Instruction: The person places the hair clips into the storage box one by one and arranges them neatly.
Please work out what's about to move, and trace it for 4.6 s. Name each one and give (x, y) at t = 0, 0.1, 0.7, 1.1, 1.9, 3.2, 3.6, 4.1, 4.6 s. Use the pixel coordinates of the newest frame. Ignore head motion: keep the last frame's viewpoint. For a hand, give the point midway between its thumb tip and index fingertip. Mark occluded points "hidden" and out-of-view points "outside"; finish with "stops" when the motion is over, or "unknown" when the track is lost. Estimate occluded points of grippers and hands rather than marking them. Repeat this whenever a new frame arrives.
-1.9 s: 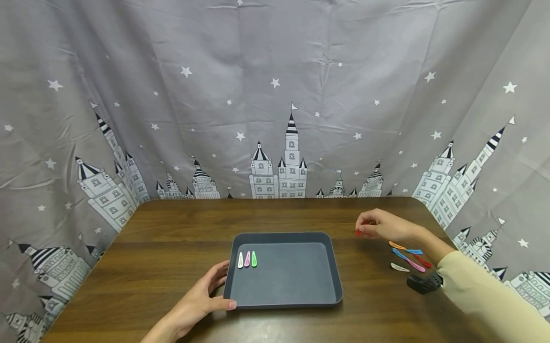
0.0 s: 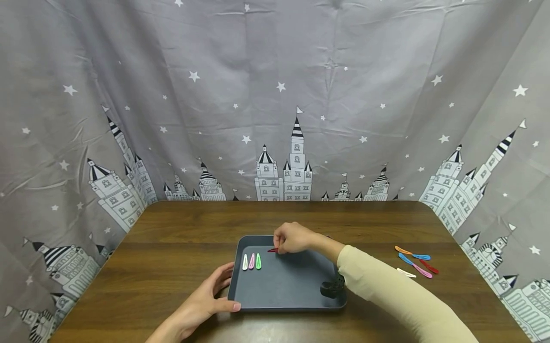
red hair clip: (272, 251) (273, 254) (268, 261) stops
right hand: (269, 250) (269, 253) (258, 260) (257, 261) (258, 254) (307, 244) (338, 241) (375, 254) (386, 271)

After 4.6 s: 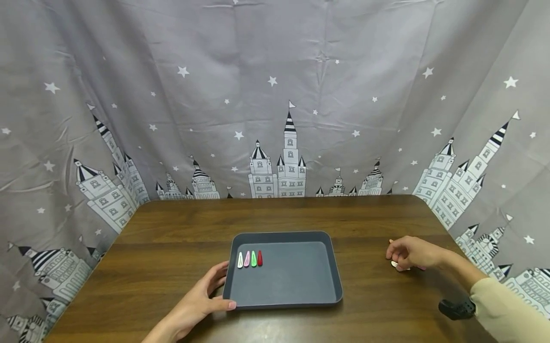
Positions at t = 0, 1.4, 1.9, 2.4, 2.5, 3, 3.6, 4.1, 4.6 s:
white hair clip: (396, 265) (365, 249) (337, 244) (310, 245) (305, 246) (287, 246) (271, 252) (266, 257) (267, 257)
right hand: (380, 264) (354, 243) (329, 238) (297, 239) (293, 241) (277, 244) (263, 253) (257, 256) (259, 256)

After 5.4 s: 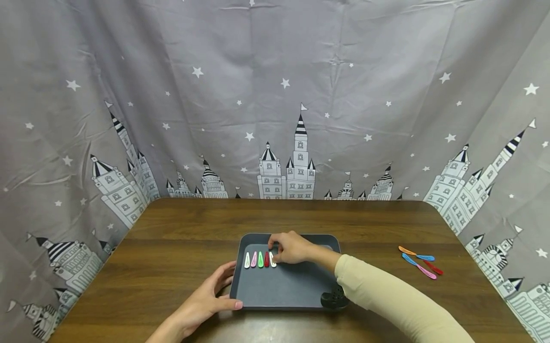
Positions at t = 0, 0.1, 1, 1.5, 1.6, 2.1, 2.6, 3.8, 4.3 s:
red hair clip: (435, 269) (435, 269) (435, 269) (435, 269) (435, 269) (435, 269) (435, 269) (430, 264) (433, 256)
right hand: (261, 254) (261, 254) (270, 251) (292, 245) (296, 244) (322, 243) (356, 241) (419, 266) (413, 253)

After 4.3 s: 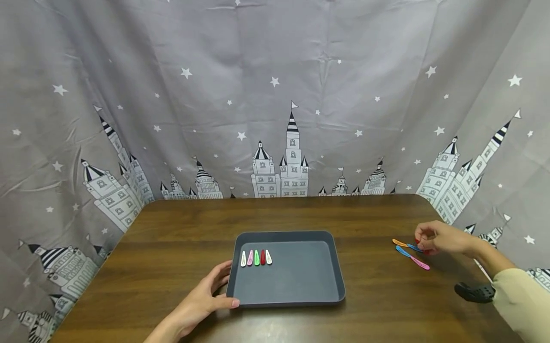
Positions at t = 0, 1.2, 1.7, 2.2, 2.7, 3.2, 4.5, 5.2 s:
red hair clip: (425, 248) (370, 234) (350, 231) (325, 233) (300, 245) (281, 258) (274, 259) (274, 257)
right hand: (407, 245) (357, 232) (336, 228) (313, 230) (288, 243) (270, 254) (262, 255) (277, 245)

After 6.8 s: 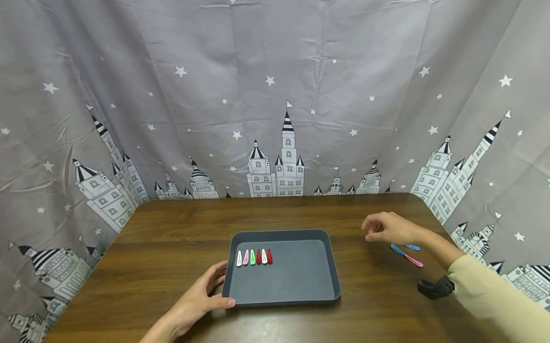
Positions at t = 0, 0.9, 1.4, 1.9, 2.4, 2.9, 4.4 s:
pink hair clip: (414, 261) (414, 261) (413, 258) (413, 251) (393, 242) (359, 236) (296, 245)
right hand: (353, 234) (402, 257) (404, 260) (402, 254) (381, 243) (347, 236) (285, 243)

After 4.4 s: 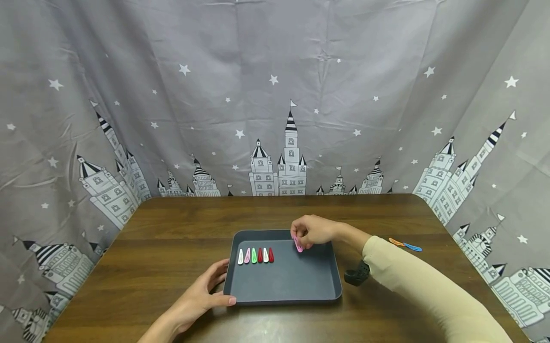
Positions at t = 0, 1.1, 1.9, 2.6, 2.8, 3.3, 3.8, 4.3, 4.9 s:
pink hair clip: (297, 244) (276, 254) stops
right hand: (286, 242) (266, 252) (266, 251) (279, 242) (286, 239) (310, 232) (337, 226) (364, 226) (393, 238)

